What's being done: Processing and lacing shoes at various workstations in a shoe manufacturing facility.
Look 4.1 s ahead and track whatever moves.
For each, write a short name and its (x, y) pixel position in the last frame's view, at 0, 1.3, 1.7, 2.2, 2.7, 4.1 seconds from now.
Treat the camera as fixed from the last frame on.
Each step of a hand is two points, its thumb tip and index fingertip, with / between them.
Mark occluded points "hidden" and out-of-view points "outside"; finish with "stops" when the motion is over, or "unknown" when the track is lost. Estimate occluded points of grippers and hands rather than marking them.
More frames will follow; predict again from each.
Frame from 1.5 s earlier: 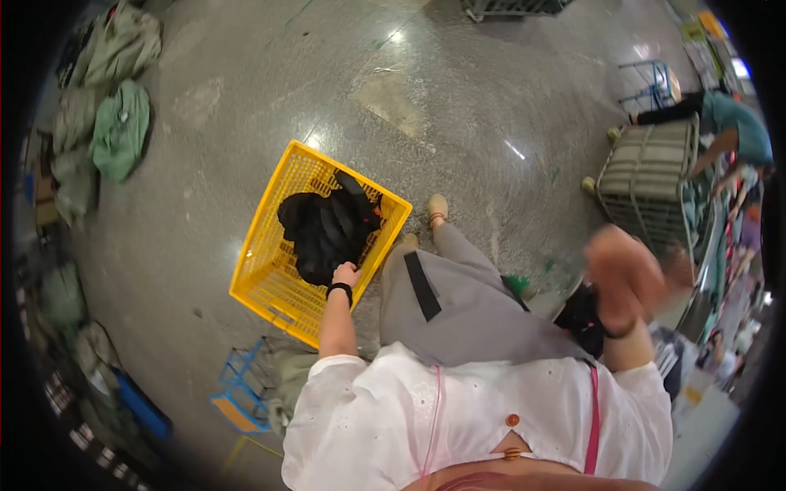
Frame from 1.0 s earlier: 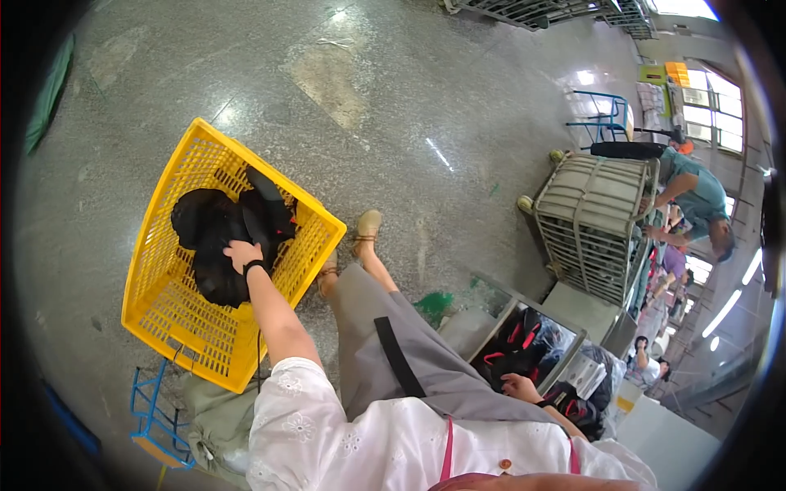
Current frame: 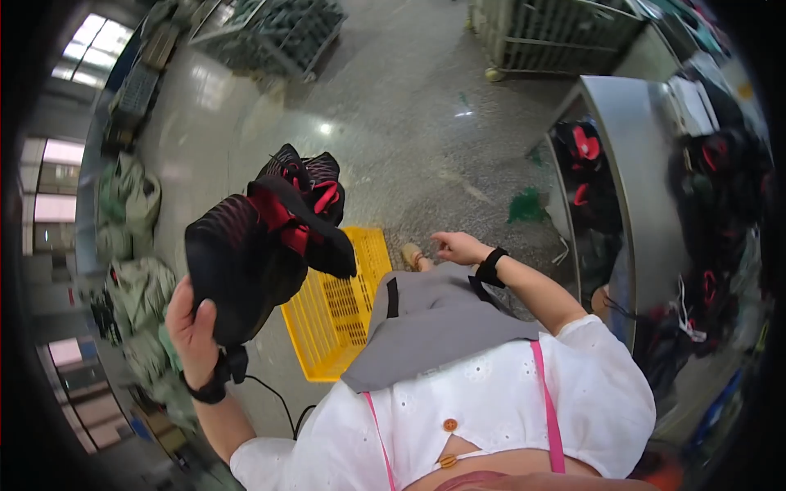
bundle of black and red shoe uppers tied with white string: (270, 239) (531, 189) (562, 209) (559, 251) (575, 254) (566, 259)
left hand: (206, 300)/(196, 273) (384, 129)/(385, 126) (526, 241)/(571, 235) (520, 274)/(550, 259) (541, 285)/(534, 284) (542, 270)/(538, 269)
right hand: (441, 251)/(434, 236) (535, 246)/(537, 248) (537, 254)/(541, 250) (542, 284)/(534, 293) (572, 286)/(573, 291) (535, 309)/(539, 296)

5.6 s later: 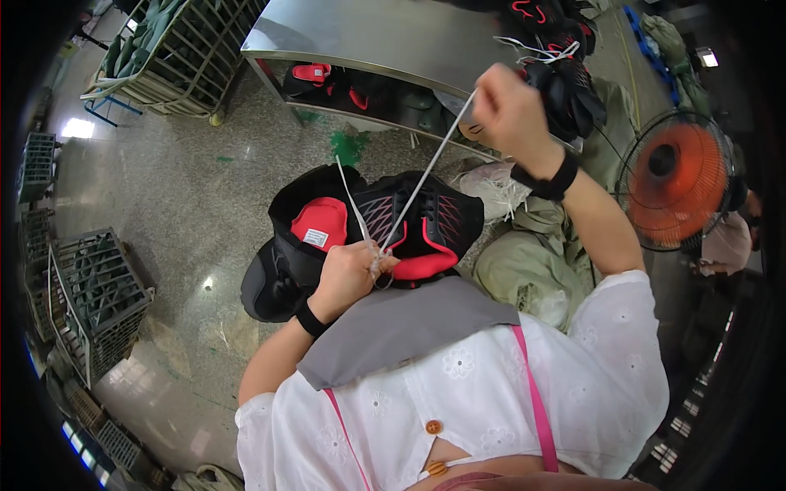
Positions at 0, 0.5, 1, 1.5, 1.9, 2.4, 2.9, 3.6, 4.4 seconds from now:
bundle of black and red shoe uppers tied with white string: (356, 231) (354, 228) (342, 227) (329, 224) (301, 223) (253, 243) (297, 197) (318, 106) (317, 158)
left hand: (393, 261)/(384, 264) (395, 254)/(386, 258) (377, 243)/(372, 248) (366, 251)/(365, 248) (306, 263)/(305, 262) (278, 284)/(276, 283) (285, 235)/(281, 236) (296, 156)/(300, 149) (284, 196)/(292, 204)
right hand: (479, 96)/(485, 91) (472, 78)/(477, 65) (381, 205)/(379, 219) (370, 256)/(372, 247) (347, 236)/(360, 235) (315, 253)/(335, 244) (306, 229)/(315, 225) (356, 21)/(350, 15) (376, 25)/(376, 21)

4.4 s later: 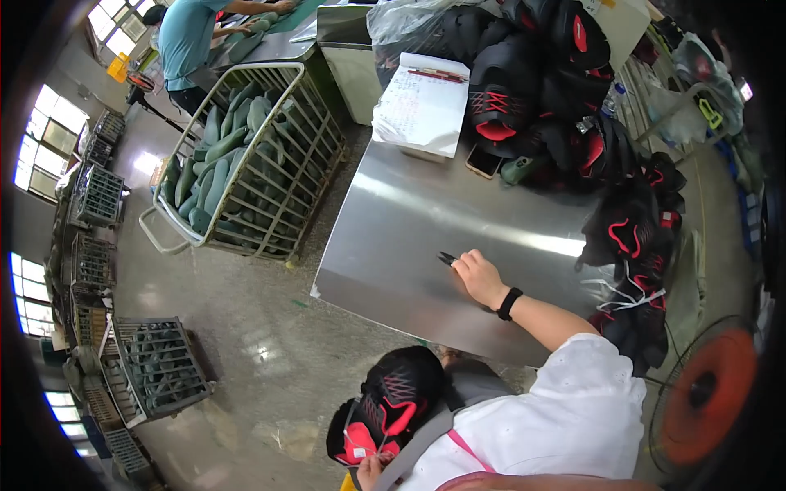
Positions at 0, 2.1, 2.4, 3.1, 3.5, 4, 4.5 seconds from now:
bundle of black and red shoe uppers tied with white string: (388, 408) (289, 408) (260, 372) (191, 221) (185, 164) (219, 56) (243, 32)
small black thread snips: (448, 260) (504, 322) (505, 240) (461, 175) (461, 175) (461, 175) hidden
left hand: (358, 443)/(364, 445) (296, 409)/(306, 419) (263, 372)/(271, 384) (199, 229)/(201, 235) (136, 139)/(149, 138) (135, 102)/(139, 108) (153, 59)/(158, 67)
right hand: (457, 272)/(457, 265) (499, 296)/(496, 305) (506, 245)/(516, 230) (208, 236)/(209, 230) (272, 67)/(280, 76) outside outside

